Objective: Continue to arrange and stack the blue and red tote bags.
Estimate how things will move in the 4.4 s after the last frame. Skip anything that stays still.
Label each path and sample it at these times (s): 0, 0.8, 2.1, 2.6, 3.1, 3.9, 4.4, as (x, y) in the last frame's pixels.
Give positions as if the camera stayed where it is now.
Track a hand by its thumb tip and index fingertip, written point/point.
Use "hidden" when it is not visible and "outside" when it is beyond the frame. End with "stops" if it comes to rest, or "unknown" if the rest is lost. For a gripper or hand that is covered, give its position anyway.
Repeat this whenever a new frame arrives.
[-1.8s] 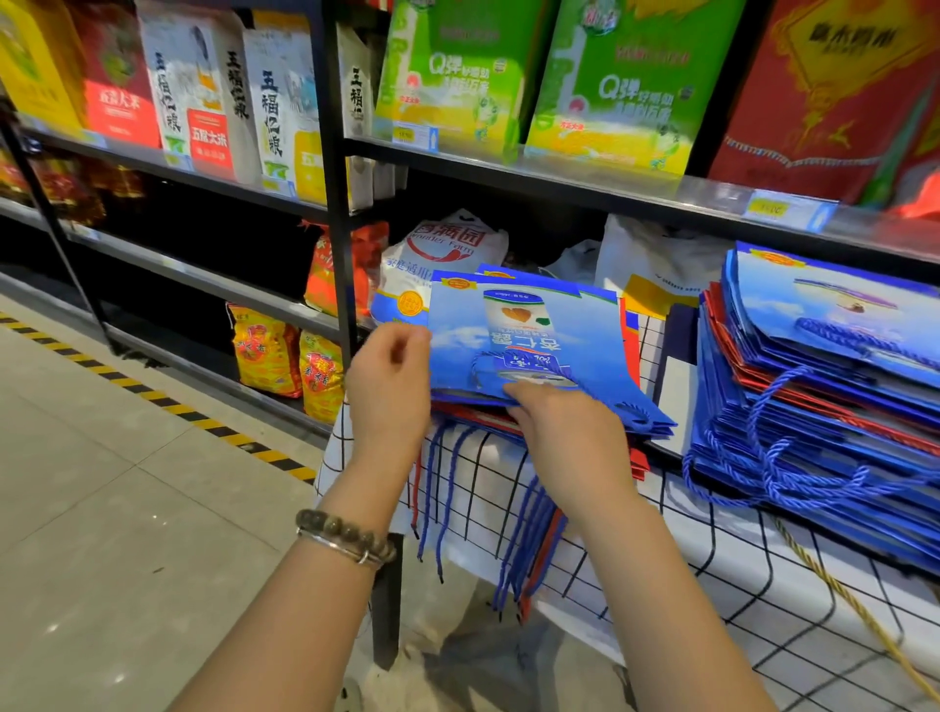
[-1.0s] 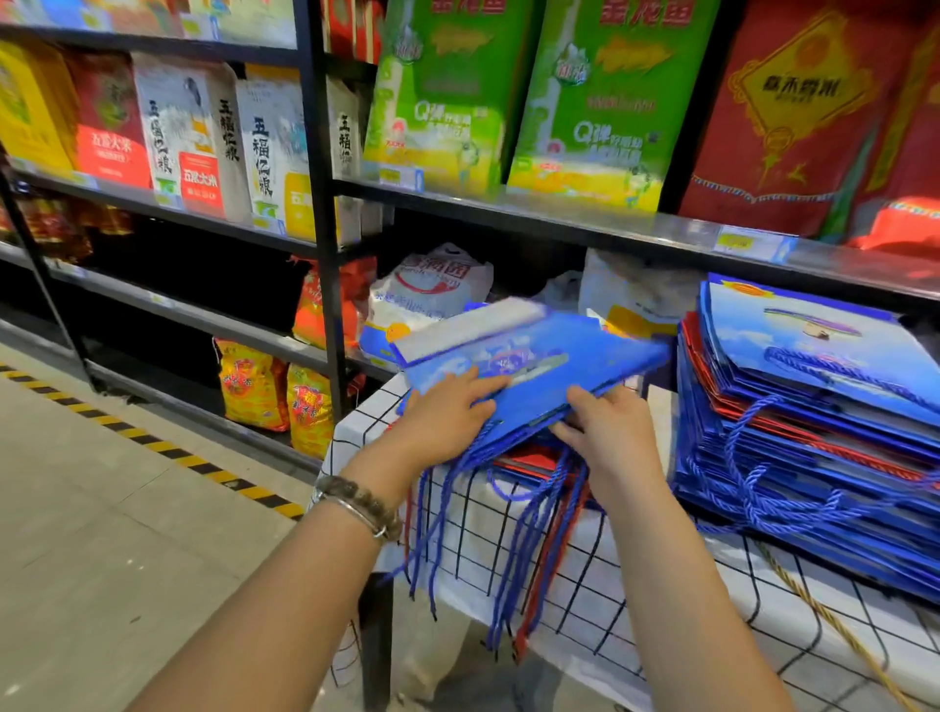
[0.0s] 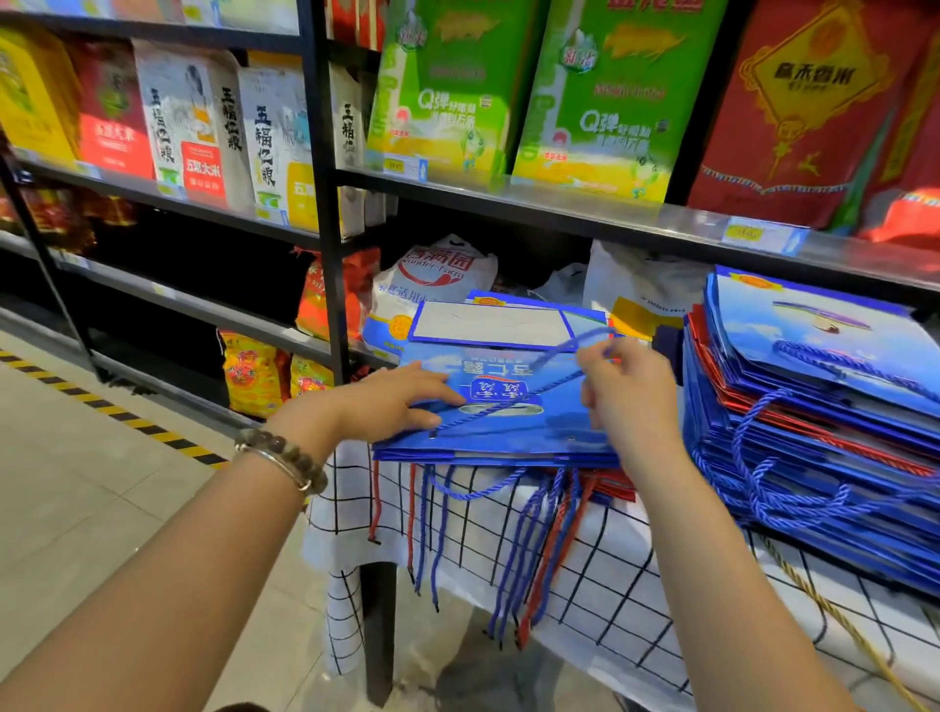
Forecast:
left hand: (439, 421)/(465, 400) (579, 415)/(589, 451) (565, 428)/(544, 437) (591, 414)/(549, 421) (578, 425)/(555, 448) (560, 413)/(551, 436) (420, 368)/(405, 365)
right hand: (584, 354)/(584, 369) (612, 347)/(584, 346) (585, 447)/(577, 440) (607, 413)/(604, 418) (585, 433)/(587, 454) (589, 438)/(606, 494) (578, 391)/(601, 413)

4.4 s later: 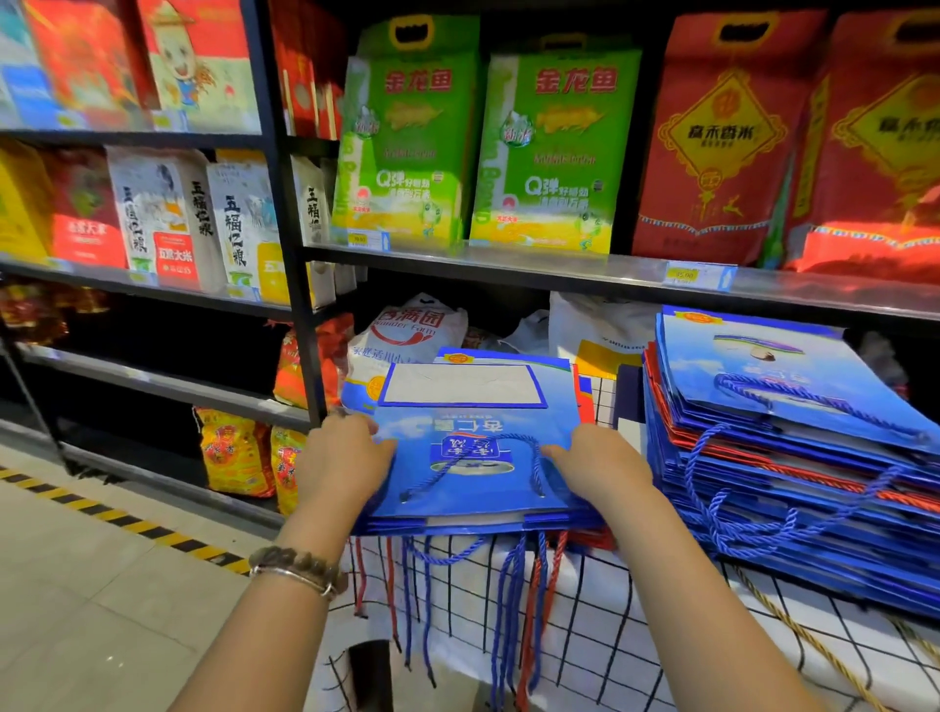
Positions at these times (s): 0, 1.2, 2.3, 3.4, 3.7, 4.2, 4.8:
blue paper tote bag: (467, 437) (812, 379) (775, 382) (761, 375) stops
blue paper tote bag: hidden (497, 409) (497, 409) (477, 420) (476, 427) (472, 430) (482, 427)
left hand: (390, 433)/(376, 430) (709, 350)/(659, 362) (801, 415)/(786, 398) (449, 453)/(452, 447) (436, 452)/(447, 492) (381, 416)/(379, 437) (433, 465)/(424, 477)
right hand: (544, 439)/(569, 457) (931, 406)/outside (803, 436)/(777, 417) (494, 444)/(487, 454) (474, 393)/(466, 397) (478, 411)/(472, 414) (434, 508)/(440, 455)

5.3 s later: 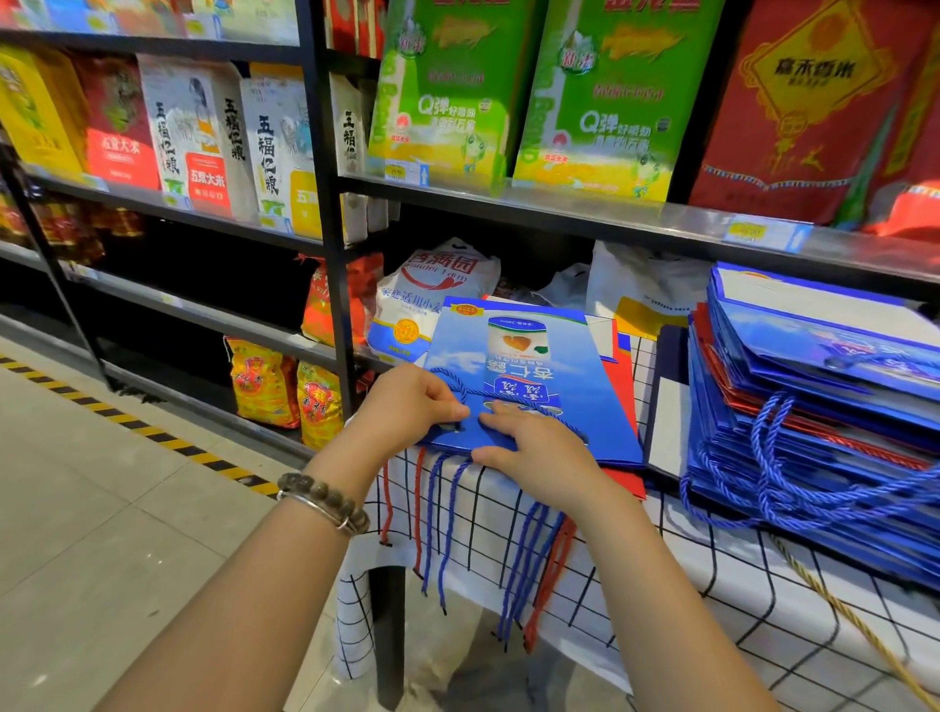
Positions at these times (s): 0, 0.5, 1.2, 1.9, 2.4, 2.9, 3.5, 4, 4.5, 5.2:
blue paper tote bag: (524, 379) (523, 379) (521, 370) (522, 368) (527, 372) (520, 372) (520, 352) (520, 345) (494, 374) (498, 379)
left hand: (467, 406)/(461, 418) (466, 407)/(444, 424) (451, 413)/(473, 409) (462, 407)/(473, 407) (479, 386)/(439, 413) (436, 351)/(432, 341) (438, 345)/(447, 334) (494, 366)/(496, 344) (477, 388)/(484, 380) (457, 401)/(475, 389)
right hand: (469, 446)/(475, 402) (480, 410)/(492, 434) (480, 396)/(501, 424) (483, 395)/(515, 421) (482, 398)/(516, 428) (481, 407)/(493, 439) (491, 345)/(488, 348) (568, 361)/(556, 339) (431, 485)/(442, 503) (600, 348)/(623, 380)

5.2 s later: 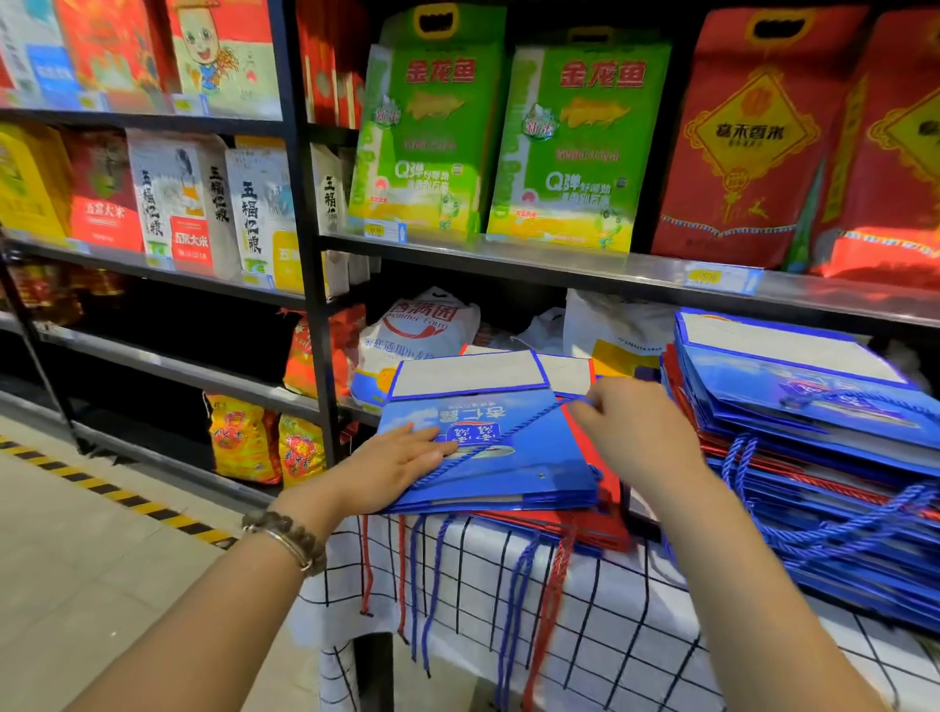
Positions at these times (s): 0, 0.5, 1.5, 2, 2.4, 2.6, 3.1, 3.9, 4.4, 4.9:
left hand: (438, 454)/(456, 440) (543, 455)/(532, 466) (531, 464)/(511, 458) (534, 448)/(534, 452) (539, 450)/(551, 454) (544, 458)/(534, 463) (543, 452)/(545, 464) (531, 457)/(562, 424) (533, 461)/(554, 436) (529, 438)/(530, 420)
right hand: (572, 397)/(596, 428) (546, 373)/(538, 395) (558, 480)/(548, 472) (562, 465)/(553, 470) (560, 471)/(552, 470) (560, 472)/(551, 472) (560, 472)/(552, 476) (533, 467)/(540, 483) (552, 493)/(570, 502) (553, 482)/(561, 505)

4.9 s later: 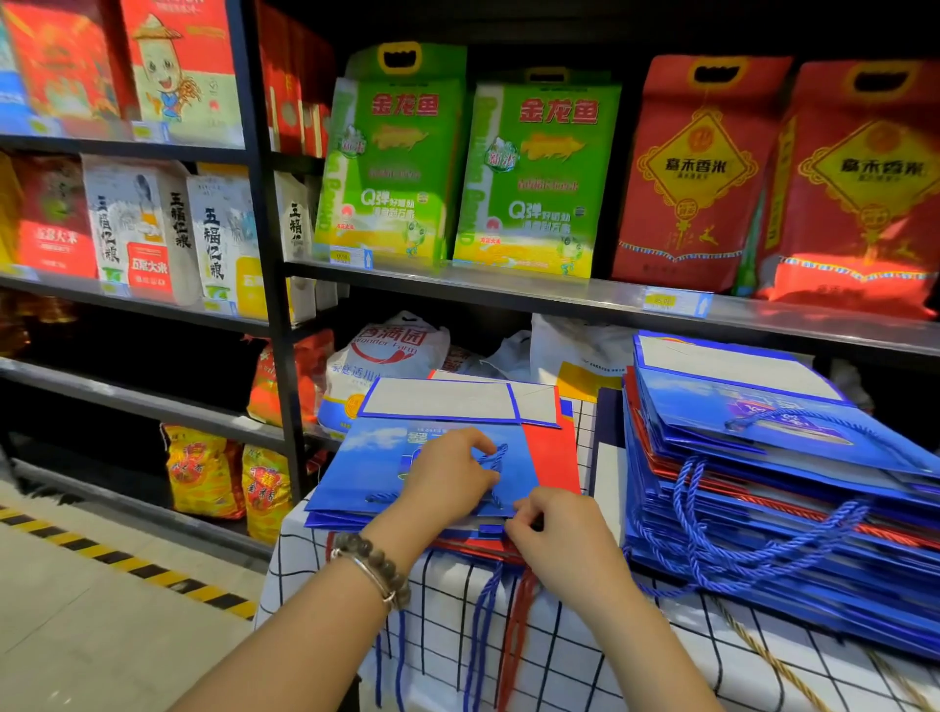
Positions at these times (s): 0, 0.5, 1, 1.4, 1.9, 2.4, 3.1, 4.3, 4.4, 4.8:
blue paper tote bag: (430, 448) (436, 452) (450, 345) (716, 310) (788, 394) (804, 394) (739, 412) (757, 398) stops
red paper tote bag: (549, 457) (549, 457) (549, 457) (549, 457) (549, 457) (549, 457) (549, 457) (549, 457) (549, 457) (465, 475)
left hand: (492, 465)/(493, 447) (365, 445)/(337, 480) (361, 341)/(329, 382) (602, 288)/(566, 320) (667, 364)/(634, 390) (793, 348)/(749, 373) (780, 446)/(761, 451) (377, 509)/(400, 467) (372, 509)/(390, 491) (429, 481)/(440, 485)
right hand: (515, 510)/(523, 534) (511, 452)/(539, 465) (554, 333)/(578, 353) (838, 328)/(857, 358) (898, 430)/(930, 455) (826, 352)/(841, 347) (756, 450)/(754, 442) (484, 510)/(489, 502) (480, 513)/(485, 503) (468, 544)/(472, 530)

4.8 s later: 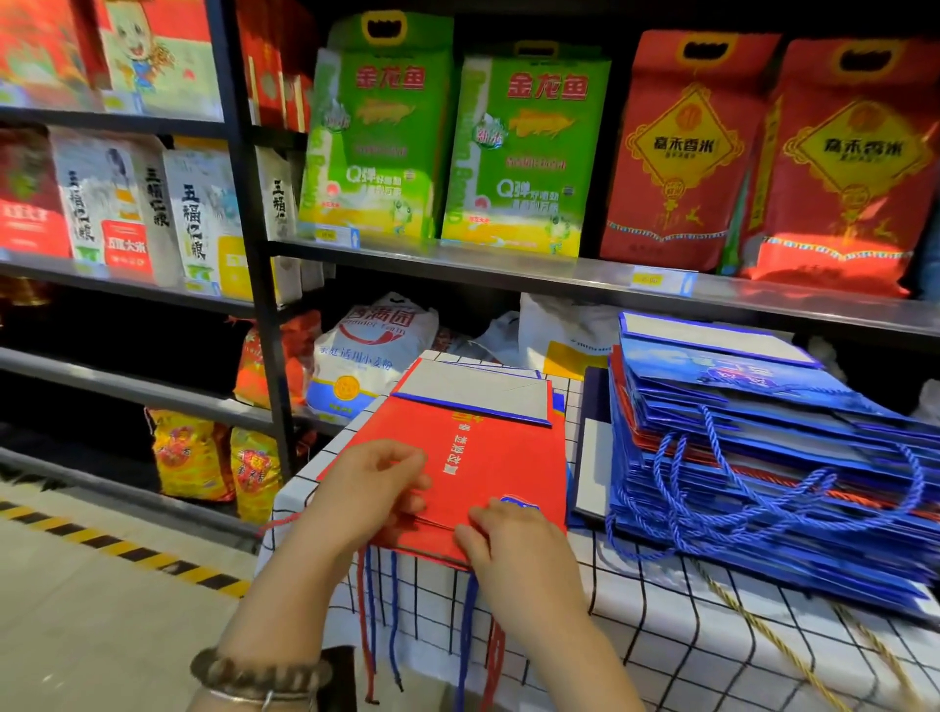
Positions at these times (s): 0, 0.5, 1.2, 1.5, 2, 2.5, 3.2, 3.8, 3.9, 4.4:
red paper tote bag: (455, 448) (458, 444) (447, 449) (454, 444) (460, 442) (460, 443) (463, 436) (465, 442) (465, 443) (470, 428)
left hand: (420, 454)/(432, 458) (461, 454)/(479, 425) (528, 554)/(520, 566) (487, 475)/(486, 487) (498, 488)/(504, 495) (521, 490)/(524, 480) (501, 523)/(521, 512) (519, 493)/(489, 519) (524, 509)/(499, 528) (506, 497)/(490, 460)
right hand: (459, 515)/(463, 502) (425, 521)/(414, 531) (511, 413)/(491, 410) (533, 475)/(525, 465) (512, 525)/(509, 499) (520, 507)/(507, 506) (535, 483)/(522, 505) (515, 510)/(511, 515) (513, 515)/(508, 514) (534, 479)/(509, 466)

